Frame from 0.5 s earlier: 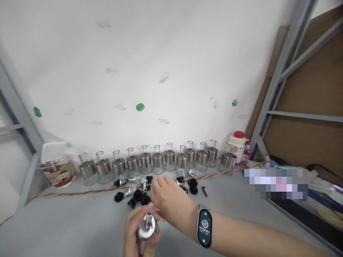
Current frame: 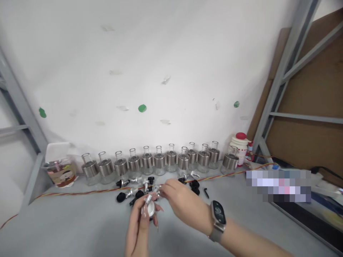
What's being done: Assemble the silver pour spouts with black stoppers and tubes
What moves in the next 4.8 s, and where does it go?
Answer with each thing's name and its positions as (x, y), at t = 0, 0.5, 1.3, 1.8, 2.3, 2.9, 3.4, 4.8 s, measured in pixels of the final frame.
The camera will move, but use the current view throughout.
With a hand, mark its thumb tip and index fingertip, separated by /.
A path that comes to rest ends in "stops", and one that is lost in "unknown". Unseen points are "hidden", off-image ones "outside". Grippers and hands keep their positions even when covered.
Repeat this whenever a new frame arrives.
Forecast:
silver pour spout: (149, 207) (169, 214) (158, 225) (144, 197) (131, 193) (117, 188) stops
silver pour spout with black stopper: hidden (165, 191) (165, 191) (165, 191) (165, 191) (166, 198) (167, 200) (157, 204)
small silver spout flap: (159, 191) (173, 193) (172, 201) (171, 204) hidden hidden hidden hidden
left hand: (147, 207)/(151, 196) (166, 211)/(168, 201) (172, 215)/(157, 226) (152, 192)/(149, 187) (126, 181)/(114, 181) (156, 201)/(154, 190) (153, 197)/(154, 196) (156, 192)/(156, 193)
right hand: (164, 195)/(160, 198) (175, 200)/(170, 189) (172, 203)/(169, 202) (174, 207)/(170, 206) (175, 206)/(172, 210) (173, 207)/(166, 194) (178, 208)/(169, 199) (183, 189)/(178, 189)

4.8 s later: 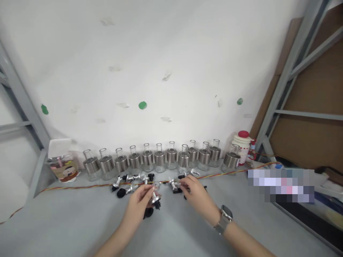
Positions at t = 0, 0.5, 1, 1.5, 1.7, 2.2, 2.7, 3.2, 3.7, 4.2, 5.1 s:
silver pour spout with black stopper: (155, 200) (151, 203) (152, 198) (153, 200) (153, 199) (157, 201) (160, 203) (161, 208) (158, 209) (159, 212) (153, 213)
small black tube piece: hidden hidden (179, 191) (179, 190) (175, 190) (177, 184) (167, 194) (164, 201) (161, 199) (158, 196) (156, 192)
left hand: (155, 188)/(156, 189) (155, 187)/(156, 189) (155, 186)/(158, 186) (158, 189)/(159, 188) (159, 191)/(159, 189) (164, 200)/(161, 183) (166, 203)/(165, 189) (163, 202)/(166, 209) (161, 200)/(161, 208) (156, 197)/(158, 200) (157, 188)/(158, 200)
right hand: (182, 185)/(178, 186) (181, 192)/(177, 187) (180, 187)/(177, 190) (182, 193)/(180, 192) (178, 194)/(177, 196) (177, 186)/(178, 190) (175, 193)/(175, 197) (178, 186)/(177, 189) (188, 185)/(183, 187) (180, 187)/(179, 189) (175, 192)/(174, 191)

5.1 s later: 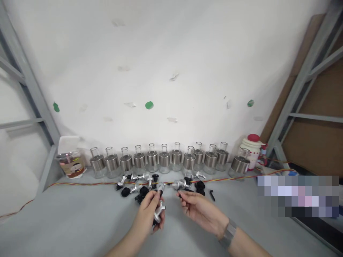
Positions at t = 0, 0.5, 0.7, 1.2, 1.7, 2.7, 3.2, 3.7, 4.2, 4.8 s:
silver pour spout with black stopper: (158, 215) (158, 219) (159, 221) (159, 224) (161, 221) (166, 215) (166, 219) hidden hidden hidden
small black tube piece: (161, 193) (162, 198) (162, 202) (164, 204) (166, 206) (170, 210) (171, 217) (170, 218) (171, 224) (170, 222)
left hand: (162, 189)/(163, 201) (164, 193)/(164, 206) (164, 195)/(164, 210) (167, 199)/(166, 214) unknown
right hand: (180, 194)/(179, 194) (176, 196)/(177, 195) (169, 207)/(172, 207) (168, 219)/(168, 218) (170, 231)/(163, 212) (176, 200)/(181, 216) (179, 207)/(182, 220) (176, 210)/(183, 225) (180, 216)/(181, 225) (179, 216)/(181, 228)

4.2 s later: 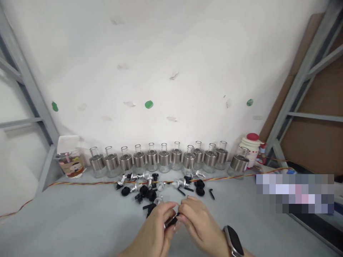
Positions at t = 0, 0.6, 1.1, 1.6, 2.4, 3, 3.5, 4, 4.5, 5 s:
silver pour spout with black stopper: hidden hidden hidden hidden (156, 213) (164, 219) (163, 220) (163, 219) (165, 219) (169, 219)
small black tube piece: (171, 223) (171, 220) (172, 222) (168, 217) (163, 209) (163, 204) (169, 208) (168, 208) (167, 214) (172, 213)
left hand: (172, 225)/(173, 205) (171, 224)/(175, 204) (174, 227)/(176, 204) (172, 221)/(176, 205) (173, 206)/(166, 205) (171, 203)/(174, 199) (166, 197)/(175, 192) (176, 225)/(167, 188) (169, 219)/(169, 194) (166, 211)/(171, 194)
right hand: (180, 215)/(181, 224) (180, 215)/(181, 226) (181, 217)/(180, 226) (181, 216)/(181, 229) (186, 205)/(180, 210) (172, 215)/(170, 209) (173, 215)/(167, 210) (177, 204)/(174, 209) (180, 211)/(172, 212) (179, 213)/(173, 216)

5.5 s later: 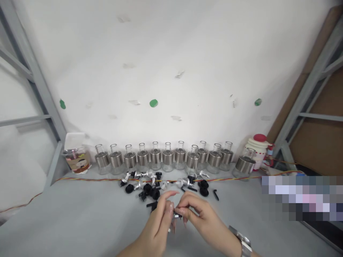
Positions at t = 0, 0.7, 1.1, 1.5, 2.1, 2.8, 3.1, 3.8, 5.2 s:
silver pour spout with black stopper: (172, 220) (170, 216) (172, 216) (171, 217) (174, 218) (169, 225) (169, 230) (170, 223) (169, 224)
small black tube piece: (176, 213) (172, 208) (175, 208) (174, 208) (178, 213) (177, 217) (176, 225) (176, 219) (178, 222)
left hand: (170, 205)/(175, 194) (168, 199)/(172, 192) (170, 202)/(174, 194) (169, 201)/(174, 194) (171, 206)/(177, 197) (181, 231)/(176, 197) (180, 237)/(177, 201) (173, 224)/(177, 202) (171, 222)/(175, 205)
right hand: (179, 207)/(181, 217) (177, 206)/(177, 212) (179, 206)/(179, 214) (179, 205)/(179, 212) (179, 206)/(182, 215) (188, 217)/(184, 218) (189, 224)/(182, 223) (188, 219)/(181, 219) (185, 222)/(176, 219)

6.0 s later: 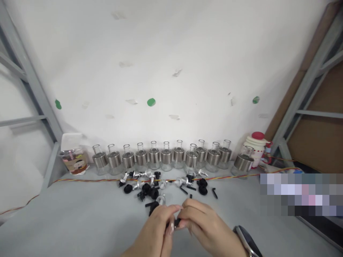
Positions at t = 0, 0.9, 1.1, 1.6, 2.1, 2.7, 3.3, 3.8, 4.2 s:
silver pour spout with black stopper: hidden (162, 222) (162, 222) (161, 219) (161, 220) (159, 215) (157, 205) (121, 170) hidden
small black tube piece: (177, 223) (169, 210) (170, 210) (169, 210) (168, 209) (166, 199) (159, 203) (122, 166) hidden
left hand: (171, 226)/(179, 208) (167, 198)/(168, 195) (167, 198)/(167, 194) (164, 194)/(168, 194) (163, 196)/(163, 189) (160, 193)/(161, 187) (171, 197)/(165, 197) (124, 169)/(125, 165) (128, 173)/(125, 166)
right hand: (183, 217)/(181, 227) (182, 207)/(177, 210) (174, 223)/(172, 211) (172, 224)/(169, 210) (175, 220)/(170, 205) (183, 210)/(177, 203) (183, 210)/(177, 207) (177, 215)/(176, 216) (172, 218)/(175, 224)

